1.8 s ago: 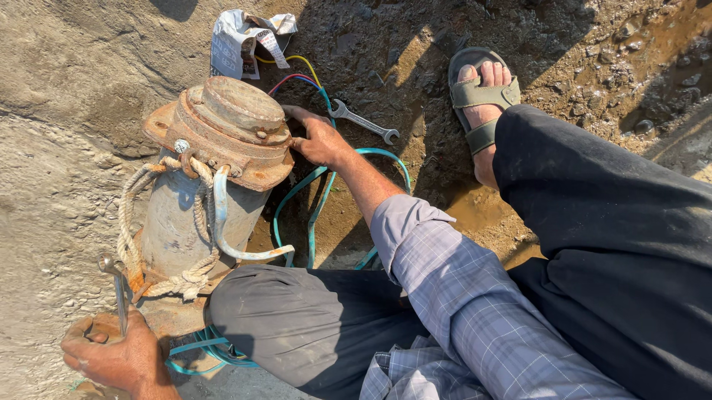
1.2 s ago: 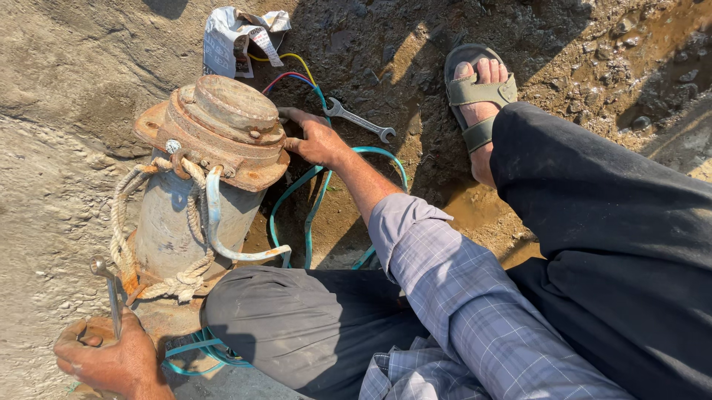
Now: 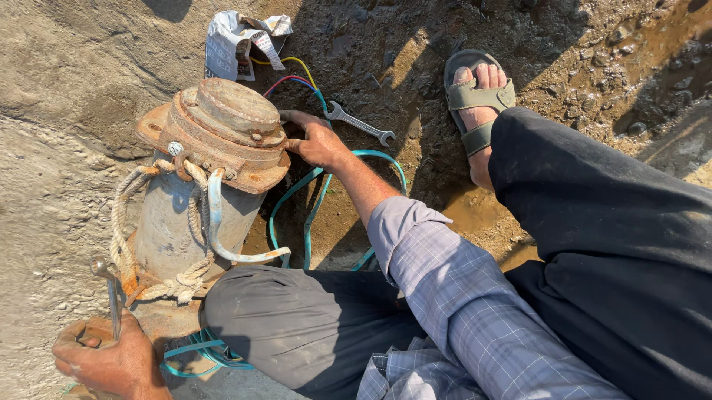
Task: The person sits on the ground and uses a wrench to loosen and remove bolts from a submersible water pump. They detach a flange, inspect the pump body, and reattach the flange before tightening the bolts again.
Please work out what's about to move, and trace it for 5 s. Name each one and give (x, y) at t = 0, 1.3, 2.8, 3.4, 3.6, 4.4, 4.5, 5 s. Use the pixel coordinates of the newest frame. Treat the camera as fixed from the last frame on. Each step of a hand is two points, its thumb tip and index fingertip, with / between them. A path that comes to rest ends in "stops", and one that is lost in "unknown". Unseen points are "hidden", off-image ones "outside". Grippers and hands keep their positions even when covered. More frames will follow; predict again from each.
long steel ring wrench: (112, 301) (112, 299) (112, 325) (101, 317) (111, 308) (90, 319) (71, 314) (252, 272)
silver open-ended spanner: (360, 124) (360, 124) (360, 124) (361, 108) (369, 102) (411, 33) (401, 30) (391, 28)
left hand: (130, 321)/(98, 338) (131, 313)/(93, 329) (139, 306)/(131, 314) (139, 302)/(122, 305) (152, 299)/(144, 301) (150, 306)/(137, 308) (144, 308)/(130, 310) (320, 289)/(286, 269)
right hand: (281, 143)/(278, 113) (355, 23)/(366, 13) (365, 125)/(379, 111) (382, 119)/(389, 99) (389, 120)/(390, 96) (417, 33)/(429, 2) (418, 36)/outside (541, 202)/(536, 162)

